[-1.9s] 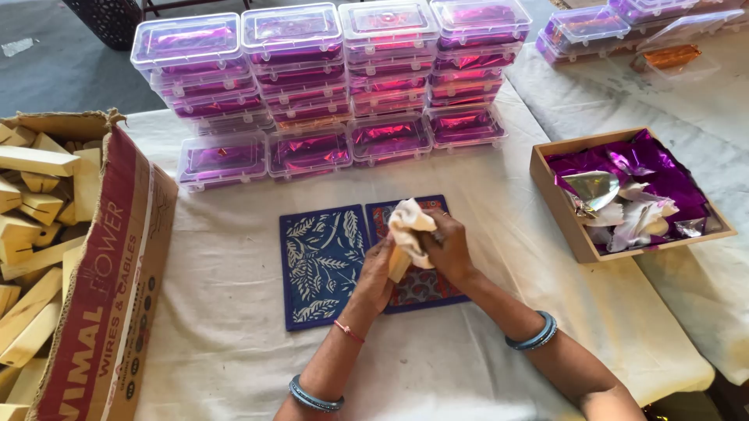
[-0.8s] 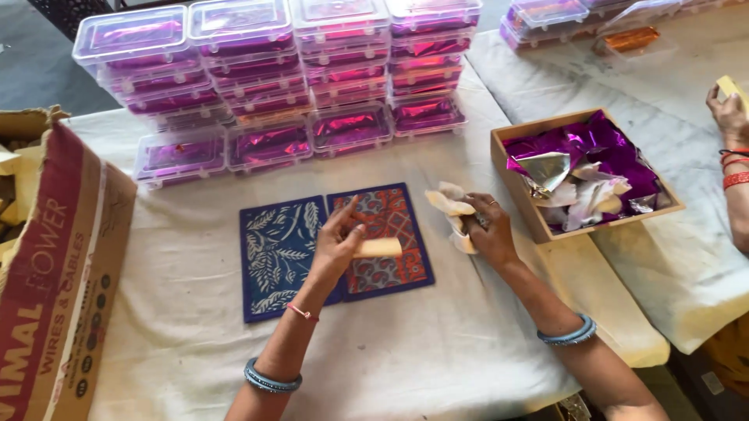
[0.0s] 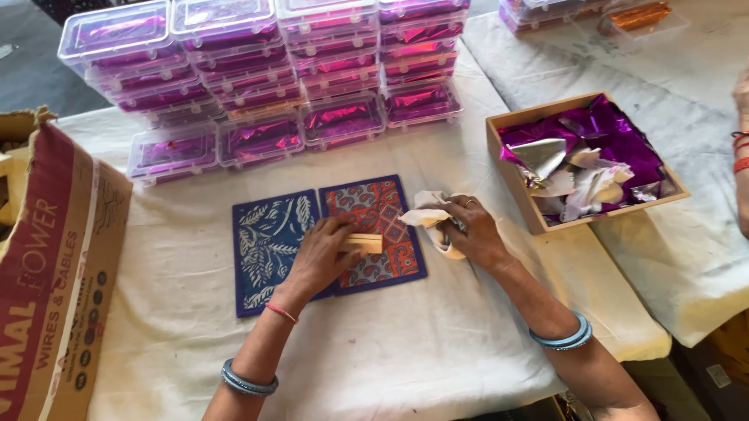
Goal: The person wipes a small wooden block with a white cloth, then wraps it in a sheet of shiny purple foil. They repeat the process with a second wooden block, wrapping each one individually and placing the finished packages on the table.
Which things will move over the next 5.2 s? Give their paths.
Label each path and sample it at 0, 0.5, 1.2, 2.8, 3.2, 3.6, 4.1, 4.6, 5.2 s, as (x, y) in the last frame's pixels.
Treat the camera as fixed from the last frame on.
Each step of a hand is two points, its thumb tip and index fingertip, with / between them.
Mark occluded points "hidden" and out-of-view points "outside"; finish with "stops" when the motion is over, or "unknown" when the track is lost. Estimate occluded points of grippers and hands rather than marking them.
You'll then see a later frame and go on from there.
small wooden block: (359, 243) (359, 235) (361, 222) (355, 201) stops
small wooden block: hidden hidden hidden hidden hidden hidden (160, 282) (323, 228) (313, 224)
white cloth: (433, 220) (432, 221) (430, 220) (440, 231) (437, 230) (434, 233) (437, 234) (419, 230) (305, 262)
left hand: (362, 254)/(355, 229) (363, 247)/(357, 224) (362, 232)/(363, 212) unknown
right hand: (442, 225)/(434, 204) (441, 226)/(436, 204) (430, 232)/(437, 208) (440, 230)/(445, 216) (438, 230)/(442, 214) (431, 239)/(432, 212) (443, 236)/(435, 221) (430, 223)/(421, 214) (308, 262)/(305, 250)

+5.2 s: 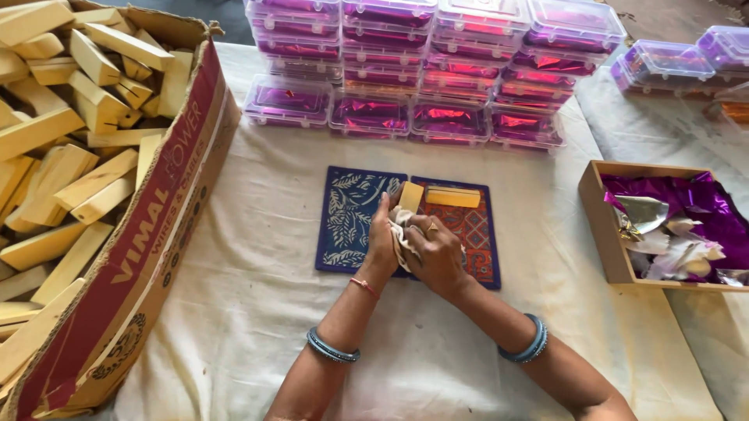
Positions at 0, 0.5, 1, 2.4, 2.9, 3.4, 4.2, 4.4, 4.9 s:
small wooden block: (406, 207) (403, 206) (399, 203) (399, 222) (400, 234) (404, 231) (408, 219) (412, 223) (407, 219)
white cloth: (403, 237) (400, 240) (401, 244) (425, 235) (398, 205) (407, 193) (416, 262) (413, 246) (402, 274)
left hand: (383, 194)/(407, 185) (374, 190)/(405, 178) (383, 193)/(401, 192) (391, 195)/(411, 193) (390, 199)/(406, 191) (401, 199)/(416, 192) (399, 194)/(411, 203) (406, 197)/(420, 208) (399, 194)/(413, 202)
right hand: (405, 239)/(407, 227) (402, 244)/(403, 231) (403, 245)/(404, 231) (433, 236)/(429, 219) (400, 204)/(405, 190) (409, 192)/(415, 179) (424, 258)/(426, 244) (412, 235)/(419, 224) (402, 270)/(407, 259)

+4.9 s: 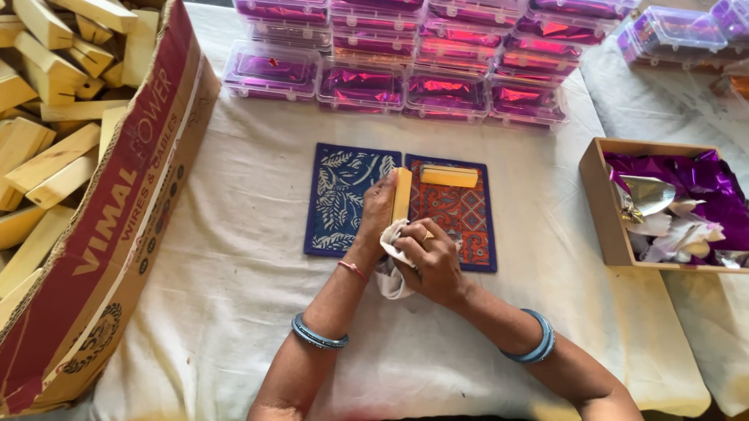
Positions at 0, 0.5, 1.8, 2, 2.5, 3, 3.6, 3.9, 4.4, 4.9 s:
small wooden block: (401, 199) (415, 218) (422, 237) (420, 239) (421, 239) (402, 202) (410, 209) (410, 209) (420, 229) (418, 218)
white cloth: (396, 257) (428, 230) (443, 224) (440, 226) (444, 227) (414, 253) (431, 242) (432, 243) (438, 232) (424, 251)
left hand: (393, 173)/(407, 181) (418, 188)/(437, 192) (430, 197)/(441, 207) (429, 197)/(441, 212) (431, 196)/(442, 206) (389, 179)/(400, 176) (407, 185)/(407, 184) (404, 183)/(407, 181) (421, 191)/(430, 198) (410, 188)/(428, 204)
right hand: (396, 253)/(401, 242) (431, 207)/(437, 192) (438, 203)/(444, 193) (435, 205)/(436, 196) (439, 203)/(447, 201) (406, 250)/(407, 221) (434, 220)/(437, 216) (434, 219)/(438, 210) (439, 207)/(442, 207) (420, 232)/(423, 216)

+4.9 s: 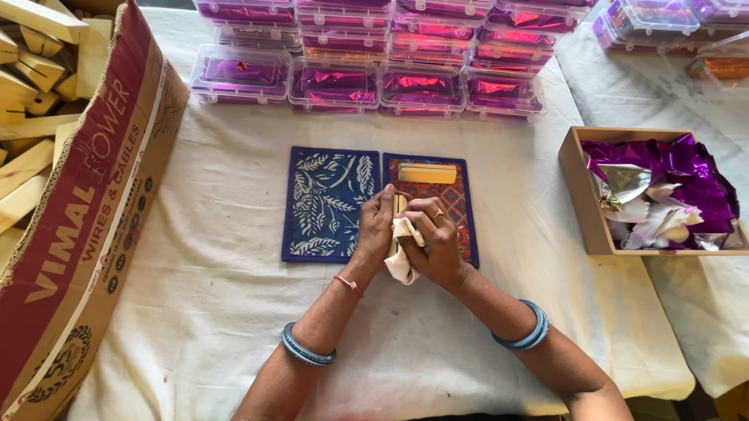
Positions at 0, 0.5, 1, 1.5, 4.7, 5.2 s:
small wooden block: (398, 216) (399, 211) (404, 208) (353, 203) (436, 196) (436, 196)
white cloth: (403, 250) (404, 252) (408, 244) (404, 264) stops
left hand: (388, 186)/(407, 201) (391, 186)/(404, 199) (396, 189)/(413, 204) (328, 163)/(343, 166) unknown
right hand: (398, 231)/(400, 215) (399, 234)/(405, 220) (404, 223)/(410, 210) (381, 263)/(385, 248) (378, 281)/(376, 261) (378, 277)/(376, 259)

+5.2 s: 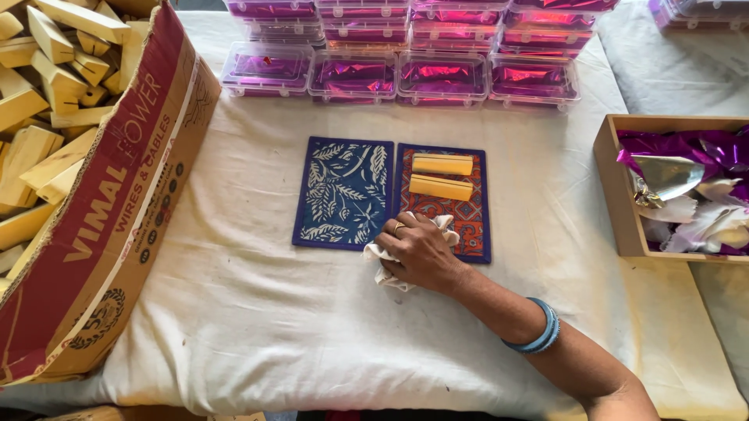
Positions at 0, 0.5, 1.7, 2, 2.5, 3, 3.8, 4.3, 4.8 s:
white cloth: (404, 255) (406, 256) (548, 207) stops
purple and silver foil sheet: hidden (87, 375) (362, 222) (379, 235) (376, 252) (363, 241) (355, 284) (357, 255) (381, 245)
right hand: (383, 263)/(381, 245) (385, 261)/(382, 245) (429, 226)/(424, 216) (436, 225)/(433, 220) (433, 229)/(422, 217) (397, 277)/(388, 253) (417, 268)/(385, 219) (433, 225)/(427, 212) (427, 198)/(430, 181)

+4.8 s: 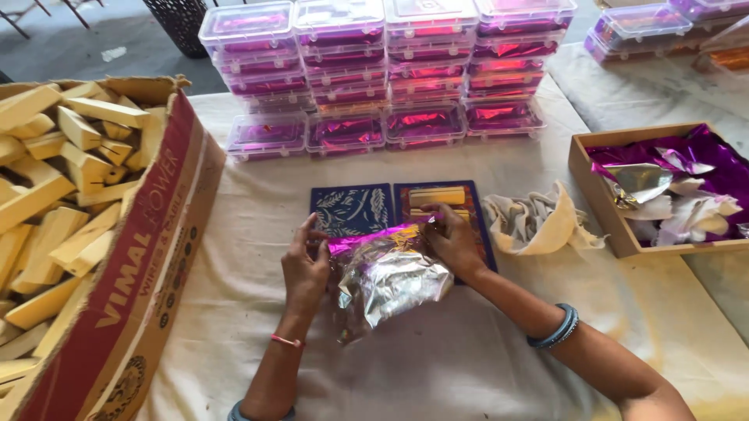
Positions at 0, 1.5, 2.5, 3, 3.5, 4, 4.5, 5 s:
small wooden block: (435, 215) (444, 213) (372, 239) (379, 235) stops
left hand: (327, 240)/(315, 213) (405, 270)/(396, 234) (403, 275)/(392, 248) (383, 255)/(378, 252) (381, 256)/(375, 257) stops
right hand: (422, 228)/(422, 211) (444, 225)/(452, 209) (374, 247)/(371, 233) (380, 234)/(383, 223) (383, 234)/(380, 218) (389, 220)/(389, 207) (399, 219)/(400, 203) (400, 219)/(406, 213)

